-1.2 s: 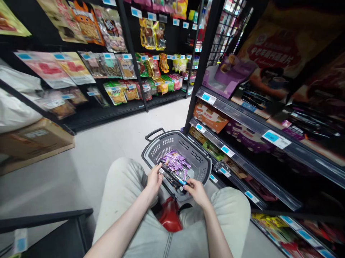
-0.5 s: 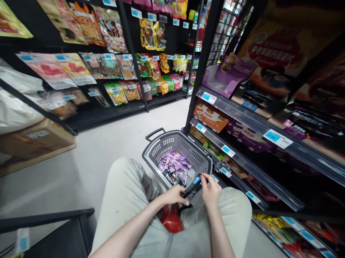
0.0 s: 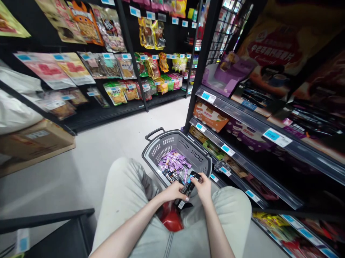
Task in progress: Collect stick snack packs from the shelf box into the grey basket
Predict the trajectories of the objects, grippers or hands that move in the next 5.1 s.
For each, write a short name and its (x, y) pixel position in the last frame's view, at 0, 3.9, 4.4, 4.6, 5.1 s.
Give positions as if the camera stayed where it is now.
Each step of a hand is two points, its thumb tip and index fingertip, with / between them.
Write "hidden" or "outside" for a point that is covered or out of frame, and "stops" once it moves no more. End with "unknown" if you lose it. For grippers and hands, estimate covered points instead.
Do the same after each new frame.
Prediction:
bunch of black stick packs: hidden (279, 125) (270, 170) (266, 170) (271, 169)
left hand: (188, 200)/(186, 198) (302, 130)/(281, 131) (279, 179)/(265, 177) (270, 174)/(257, 170) (273, 176)/(267, 180)
right hand: (192, 178)/(194, 177) (252, 176)/(244, 175) (290, 167)/(275, 155) (280, 170)/(273, 155) (290, 161)/(281, 160)

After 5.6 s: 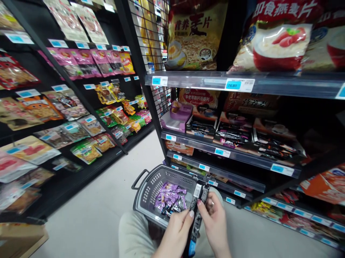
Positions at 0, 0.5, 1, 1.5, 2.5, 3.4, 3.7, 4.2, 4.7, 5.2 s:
bunch of black stick packs: (196, 216) (195, 216) (198, 215) (201, 213) (199, 224) (199, 222) (196, 222) (192, 221) (198, 211) (191, 211)
left hand: (194, 212)/(197, 225) (191, 210)/(196, 221) (197, 215)/(195, 227) (200, 224)/(202, 224) (198, 235)/(196, 237) (200, 240)/(199, 230) (195, 240)/(196, 227) (194, 230)/(193, 230) (190, 230)/(189, 223) (175, 204)/(175, 204)
right hand: (198, 201)/(202, 203) (202, 198)/(200, 192) (205, 197)/(202, 191) (206, 200)/(207, 188) (207, 203)/(205, 192) (209, 198)/(207, 203) (205, 196)/(204, 199) (200, 201)/(200, 192) (214, 192)/(211, 195) (208, 209)/(209, 205)

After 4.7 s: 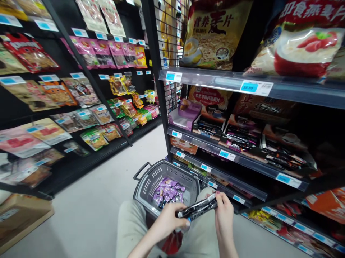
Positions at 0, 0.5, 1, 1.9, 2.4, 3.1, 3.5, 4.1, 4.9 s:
bunch of black stick packs: (198, 209) (191, 207) (197, 228) (188, 207) (194, 201) (196, 219) (189, 223) (185, 226) (175, 196)
left hand: (189, 226)/(188, 219) (177, 198)/(177, 199) (186, 208)/(183, 207) (186, 172)/(184, 176) (185, 175)/(183, 175) (175, 238)/(180, 225) (201, 224)/(202, 223) (185, 245)/(188, 237) (164, 196)/(169, 194)
right hand: (216, 193)/(212, 195) (208, 208)/(209, 205) (191, 220)/(190, 217) (193, 231)/(189, 232) (206, 213)/(198, 213) (211, 214)/(213, 215) (201, 200)/(201, 210) (202, 196)/(205, 209) (190, 193)/(188, 196)

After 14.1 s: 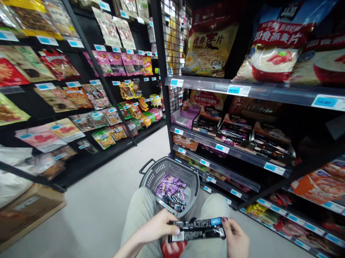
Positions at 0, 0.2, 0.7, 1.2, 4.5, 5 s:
bunch of black stick packs: (197, 229) (195, 235) (188, 236) (179, 229) hidden hidden
bunch of black stick packs: hidden hidden hidden hidden (204, 119) (216, 118)
left hand: (181, 233)/(181, 238) (178, 236)/(178, 242) (172, 222)/(174, 242) (165, 224)/(165, 216) (208, 119)/(209, 121) (213, 114)/(214, 114)
right hand: (222, 218)/(221, 226) (222, 223)/(220, 232) (216, 229)/(213, 227) (195, 234)/(194, 227) unknown

